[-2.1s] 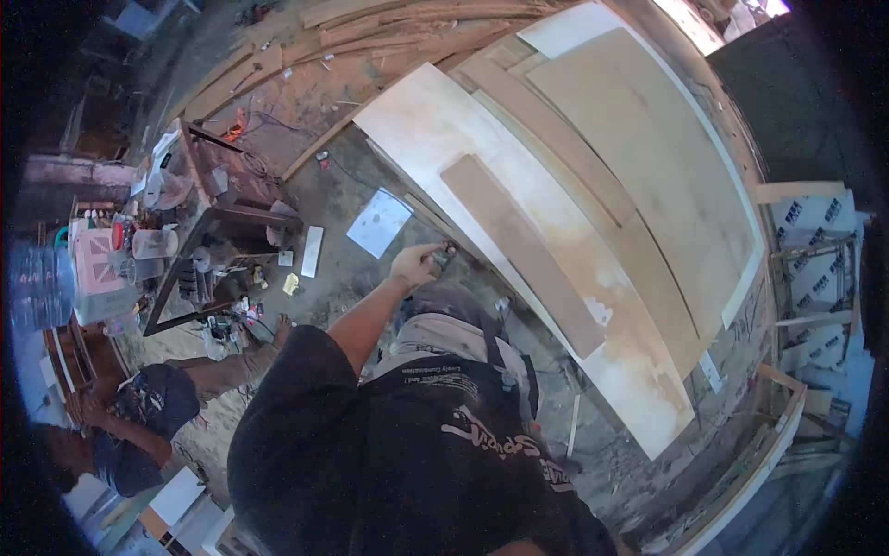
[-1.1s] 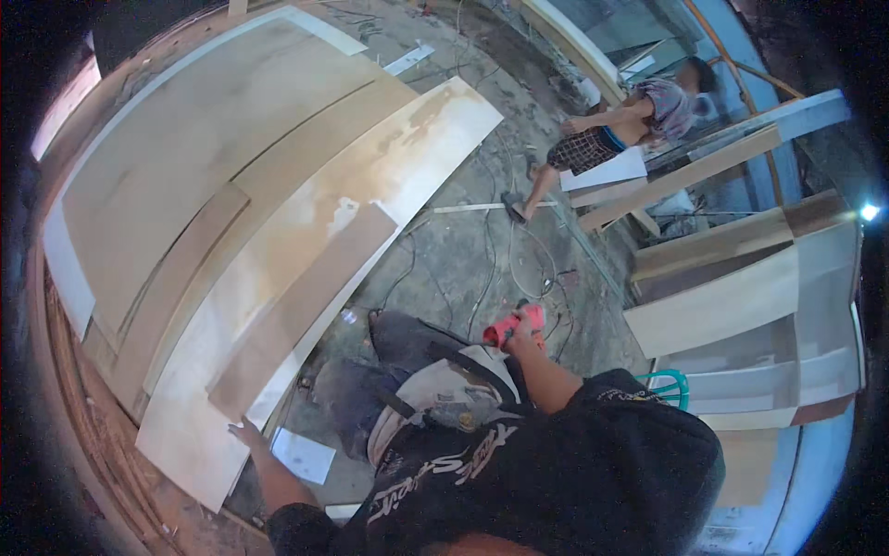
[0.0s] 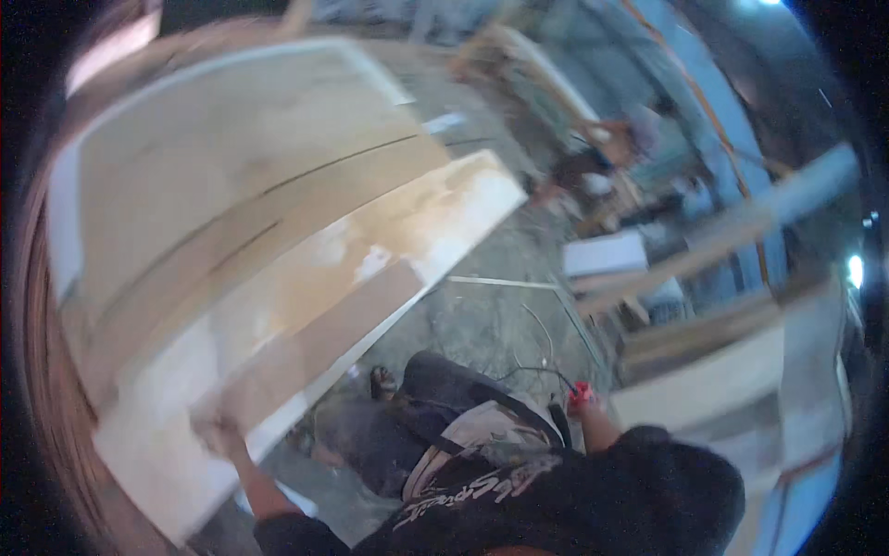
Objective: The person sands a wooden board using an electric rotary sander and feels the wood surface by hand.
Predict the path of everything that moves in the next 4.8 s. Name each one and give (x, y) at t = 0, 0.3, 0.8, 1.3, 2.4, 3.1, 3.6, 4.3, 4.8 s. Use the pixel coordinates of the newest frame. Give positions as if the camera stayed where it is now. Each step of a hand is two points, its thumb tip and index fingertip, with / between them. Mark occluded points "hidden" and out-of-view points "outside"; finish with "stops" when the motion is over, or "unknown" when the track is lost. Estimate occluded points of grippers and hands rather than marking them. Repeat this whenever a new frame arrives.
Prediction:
red electric rotary sander: (579, 396) (577, 342) (320, 303) (234, 399) (250, 419) (264, 426) (313, 368) (362, 323) (293, 391)
left hand: (222, 404)/(197, 401) (224, 388)/(199, 386) (274, 468)/(255, 472) (282, 456)/(278, 452) (288, 460)/(288, 451) (281, 493)/(280, 485) (221, 398)/(194, 396) (218, 399)/(191, 401) (265, 431)/(239, 438)
right hand: (574, 379)/(566, 382) (569, 327)/(561, 331) (321, 319)/(322, 317) (249, 414)/(245, 402) (261, 425)/(252, 407) (282, 430)/(270, 413) (323, 396)/(319, 376) (356, 350)/(362, 337) (304, 409)/(304, 387)

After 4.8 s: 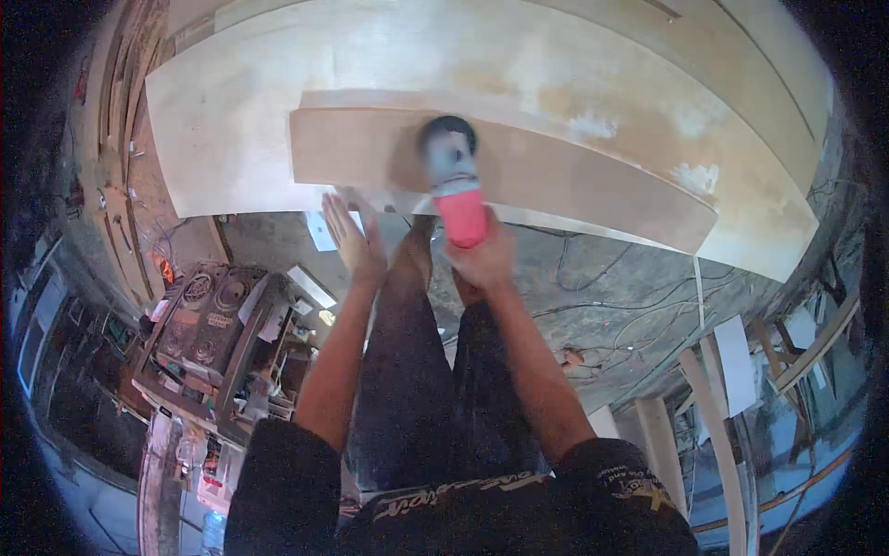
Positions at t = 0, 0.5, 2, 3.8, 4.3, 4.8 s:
red electric rotary sander: (458, 202) (347, 180) (676, 274) (571, 193) (691, 261) (620, 281)
left hand: (378, 209)/(339, 188) (300, 220)/(295, 201) (434, 105)/(372, 109) (348, 117)/(301, 108) (321, 109)/(268, 109) (372, 151)/(330, 113)
right hand: (449, 238)/(477, 208) (358, 224)/(385, 194) (654, 276)/(656, 274) (541, 216)/(555, 204) (672, 268)/(674, 266) (593, 293)/(604, 285)

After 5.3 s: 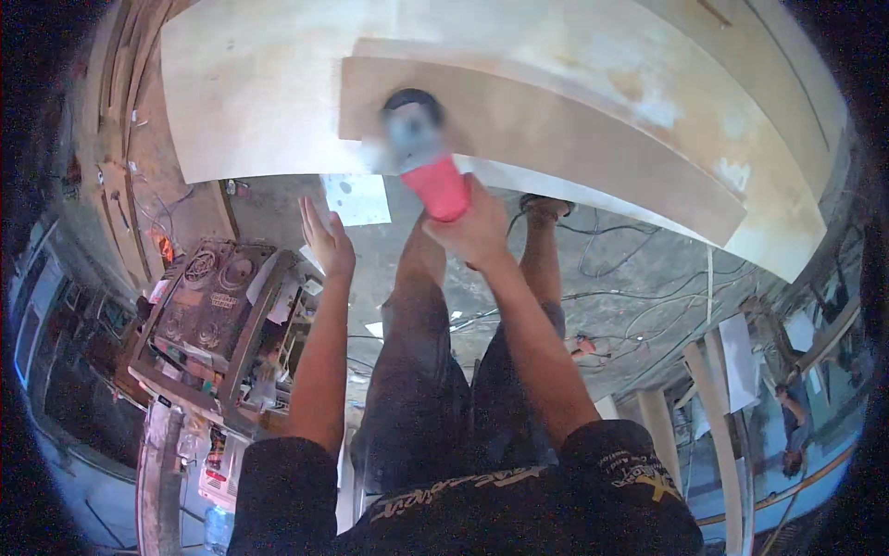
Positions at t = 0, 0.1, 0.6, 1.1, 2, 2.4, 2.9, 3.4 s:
red electric rotary sander: (431, 174) (388, 171) (585, 187) (688, 254) (599, 220) (391, 141) (602, 192) (723, 260)
left hand: (334, 207)/(304, 192) (328, 216)/(302, 201) (413, 145)/(384, 108) (551, 103)/(528, 56) (445, 151)/(400, 115) (293, 211)/(263, 198) (391, 79)/(339, 58) (356, 60)/(299, 45)
right hand: (431, 215)/(455, 186) (398, 217)/(424, 185) (564, 216)/(586, 196) (668, 268)/(676, 260) (587, 246)/(602, 222) (397, 188)/(420, 152) (579, 217)/(600, 199) (704, 268)/(706, 265)

